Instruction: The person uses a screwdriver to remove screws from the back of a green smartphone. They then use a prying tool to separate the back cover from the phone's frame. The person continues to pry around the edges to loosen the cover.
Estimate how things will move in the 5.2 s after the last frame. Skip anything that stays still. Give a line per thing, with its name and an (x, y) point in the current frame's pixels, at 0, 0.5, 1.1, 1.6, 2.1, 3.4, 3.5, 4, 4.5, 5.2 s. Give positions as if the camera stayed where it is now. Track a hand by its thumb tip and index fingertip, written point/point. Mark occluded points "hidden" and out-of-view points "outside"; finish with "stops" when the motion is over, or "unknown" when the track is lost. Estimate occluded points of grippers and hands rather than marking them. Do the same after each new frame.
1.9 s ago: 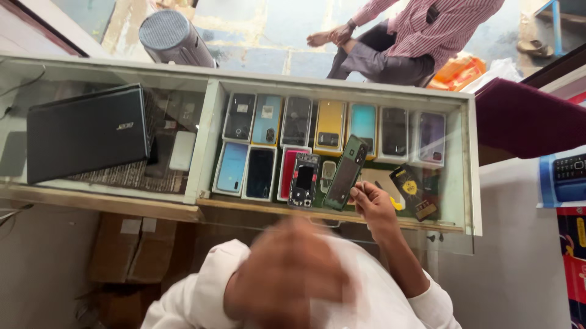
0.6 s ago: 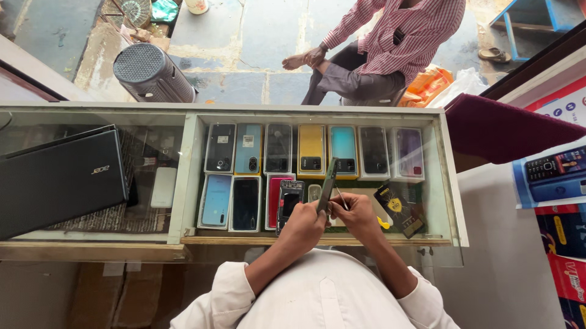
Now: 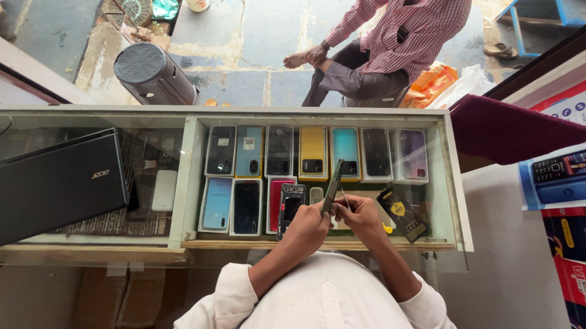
green phone back cover: (332, 188) (331, 189) (332, 191) (330, 193) (329, 194) (330, 195) (330, 194) (334, 195) (335, 195) (348, 198)
metal tweezers: (347, 201) (346, 200) (341, 202) (339, 205) (334, 207) (341, 209) (344, 209) (343, 212) (342, 207) (375, 203)
left hand: (329, 212)/(337, 212) (327, 213)/(333, 213) (324, 218)/(323, 198) (324, 220)/(320, 203) (321, 222)/(319, 201) (328, 222)/(333, 222) (329, 222)/(335, 218) (329, 223)/(334, 202) (328, 223)/(322, 199) (355, 224)/(357, 222)
right hand: (334, 206)/(331, 208) (332, 205)/(330, 209) (325, 205)/(330, 211) (328, 209)/(328, 211) (323, 210)/(332, 212) (333, 211)/(338, 217) (331, 213)/(335, 217) (334, 210)/(335, 212) (330, 208)/(340, 211) (365, 212)/(369, 216)

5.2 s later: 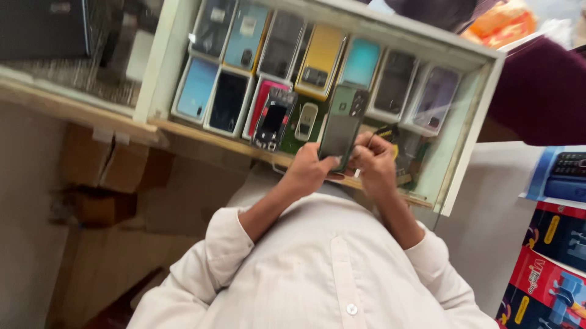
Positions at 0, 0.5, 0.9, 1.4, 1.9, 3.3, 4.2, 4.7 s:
green phone back cover: (342, 128) (334, 122) (318, 114) (312, 115) (308, 111) (287, 124) (296, 131) (296, 131)
metal tweezers: (370, 142) (366, 140) (362, 139) (329, 136) (315, 136) (308, 143) (316, 143) (317, 146)
left hand: (339, 157)/(343, 156) (332, 149)/(333, 139) (326, 140)/(331, 132) (315, 142)/(321, 134) (309, 136)/(309, 131) (286, 139)/(299, 136) (296, 125)/(308, 135) (295, 122)/(307, 133)
right hand: (355, 148)/(358, 154) (343, 148)/(342, 152) (363, 139)/(356, 138) (330, 143)/(330, 135) (321, 145)/(314, 135) (316, 147)/(314, 139) (321, 144)/(324, 142) (320, 151)/(322, 145)

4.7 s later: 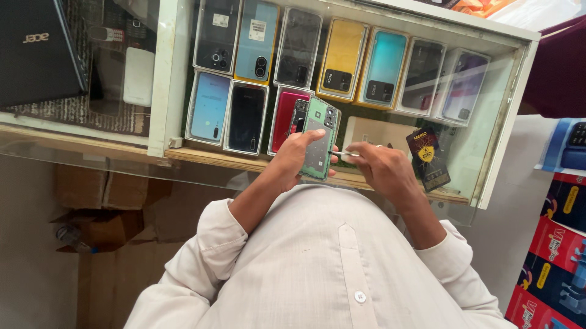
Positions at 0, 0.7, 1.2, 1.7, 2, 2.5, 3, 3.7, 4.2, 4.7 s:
left hand: (320, 130)/(330, 137) (322, 130)/(332, 139) (324, 130)/(332, 137) (324, 133)/(332, 139) (323, 136)/(332, 137) (323, 141)/(332, 139) stops

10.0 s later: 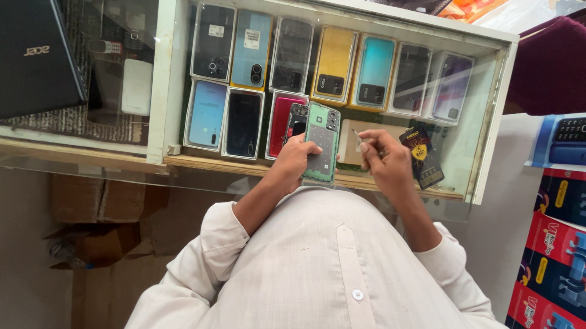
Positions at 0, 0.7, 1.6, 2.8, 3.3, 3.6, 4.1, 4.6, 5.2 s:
green phone back cover: (321, 143) (349, 137) stops
metal tweezers: (359, 139) (371, 163) (345, 129) (361, 134) (370, 137) (372, 136) (375, 136) (374, 135) (381, 145)
yellow-handled blade knife: hidden hidden (389, 147) (389, 141) (379, 148) stops
left hand: (318, 149)/(330, 140) (351, 145)/(347, 130) (343, 138)/(333, 158) (356, 140)/(366, 155) (362, 145)/(375, 156) (364, 144)/(376, 154) (367, 145)/(377, 155) (366, 143)/(379, 152) (376, 153)/(373, 161)
right hand: (363, 146)/(361, 138) (378, 150)/(372, 143) (372, 150)/(379, 145) (392, 150)/(390, 147) (385, 153)/(381, 157) stops

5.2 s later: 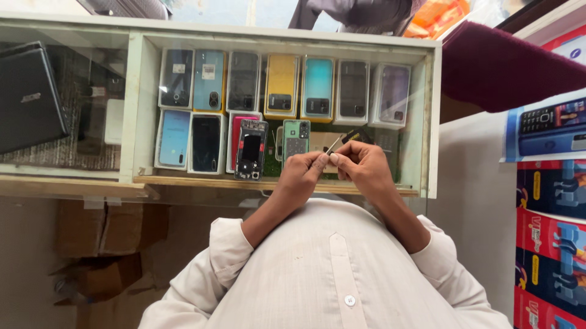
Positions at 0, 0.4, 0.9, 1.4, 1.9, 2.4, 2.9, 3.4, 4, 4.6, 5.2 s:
metal tweezers: (331, 149) (332, 150) (329, 158) (323, 160) (290, 166) (308, 155) (313, 158) (319, 154) (325, 155) (319, 150) (327, 168)
yellow-handled blade knife: (330, 152) (333, 147) (336, 150) (329, 150) (335, 150) (342, 151) (338, 139) (333, 160) (341, 166) stops
left hand: (325, 156)/(327, 165) (329, 161)/(323, 166) (326, 163)/(323, 172) (324, 166)/(314, 179) (281, 176)/(273, 190) (304, 165)/(291, 188) (312, 166)/(301, 187) (311, 165)/(312, 192) (320, 163)/(312, 181) (314, 160)/(307, 186) (328, 172)/(317, 183)
right hand: (334, 157)/(333, 161) (336, 150)/(334, 154) (341, 154)/(336, 160) (332, 154)/(329, 168) (421, 134)/(410, 139) (347, 155)/(342, 166) (343, 147)/(337, 156) (332, 152)/(336, 145) (338, 146)/(340, 152) (347, 137)/(351, 146) (334, 159)/(336, 155)

